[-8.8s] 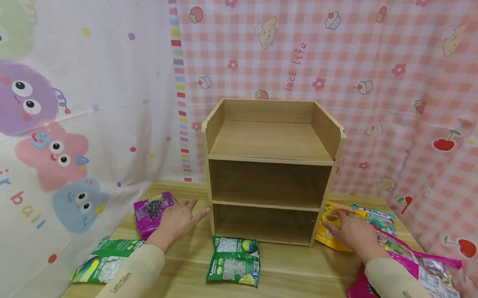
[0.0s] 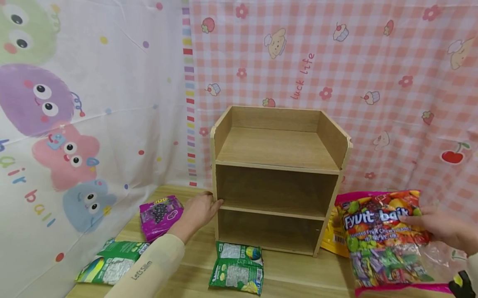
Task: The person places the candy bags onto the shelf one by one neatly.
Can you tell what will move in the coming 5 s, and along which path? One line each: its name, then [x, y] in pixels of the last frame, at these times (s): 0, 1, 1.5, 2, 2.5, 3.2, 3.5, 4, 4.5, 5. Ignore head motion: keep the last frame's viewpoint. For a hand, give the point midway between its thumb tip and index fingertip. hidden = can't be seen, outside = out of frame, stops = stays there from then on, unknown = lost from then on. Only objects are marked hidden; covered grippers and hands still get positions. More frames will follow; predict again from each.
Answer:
large pink Fruit Ball candy bag: [390, 242] hidden hidden [312, 133] [304, 135] [296, 138] [293, 140] stops

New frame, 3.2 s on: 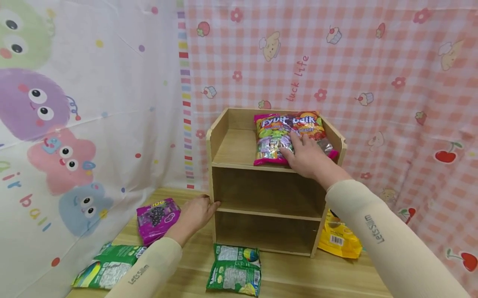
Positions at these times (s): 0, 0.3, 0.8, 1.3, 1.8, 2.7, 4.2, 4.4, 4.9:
right hand: [283, 140] [282, 145] [274, 147] [269, 150] [278, 150] [278, 154] [292, 157] [294, 157] [296, 157]

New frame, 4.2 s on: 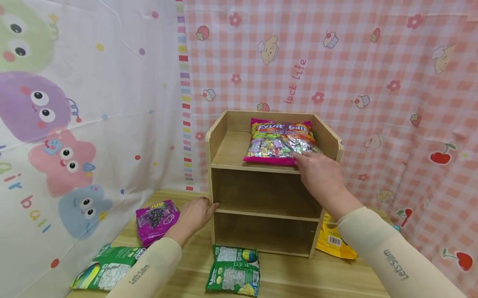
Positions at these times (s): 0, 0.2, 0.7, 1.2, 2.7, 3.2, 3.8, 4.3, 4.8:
right hand: [290, 158] [292, 158] [294, 158] [297, 160] [319, 140] [331, 146] [327, 164] [319, 186] [313, 210]

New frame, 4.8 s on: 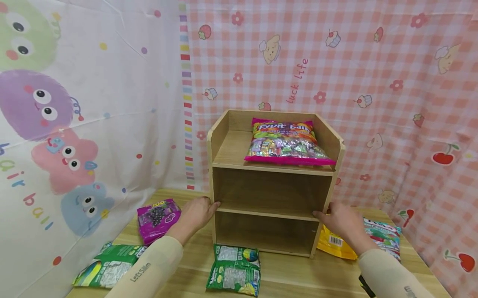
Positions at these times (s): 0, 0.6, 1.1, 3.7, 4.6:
green Fox's candy bag: [108, 266] [108, 266] [108, 266] hidden [182, 269]

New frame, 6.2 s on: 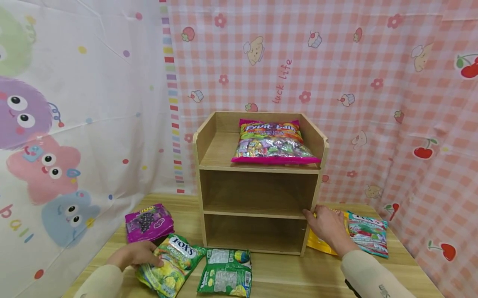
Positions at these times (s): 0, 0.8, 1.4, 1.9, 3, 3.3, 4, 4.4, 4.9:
green Fox's candy bag: hidden [171, 256] [167, 225] [164, 190] [173, 118] [201, 112] [227, 146] stops

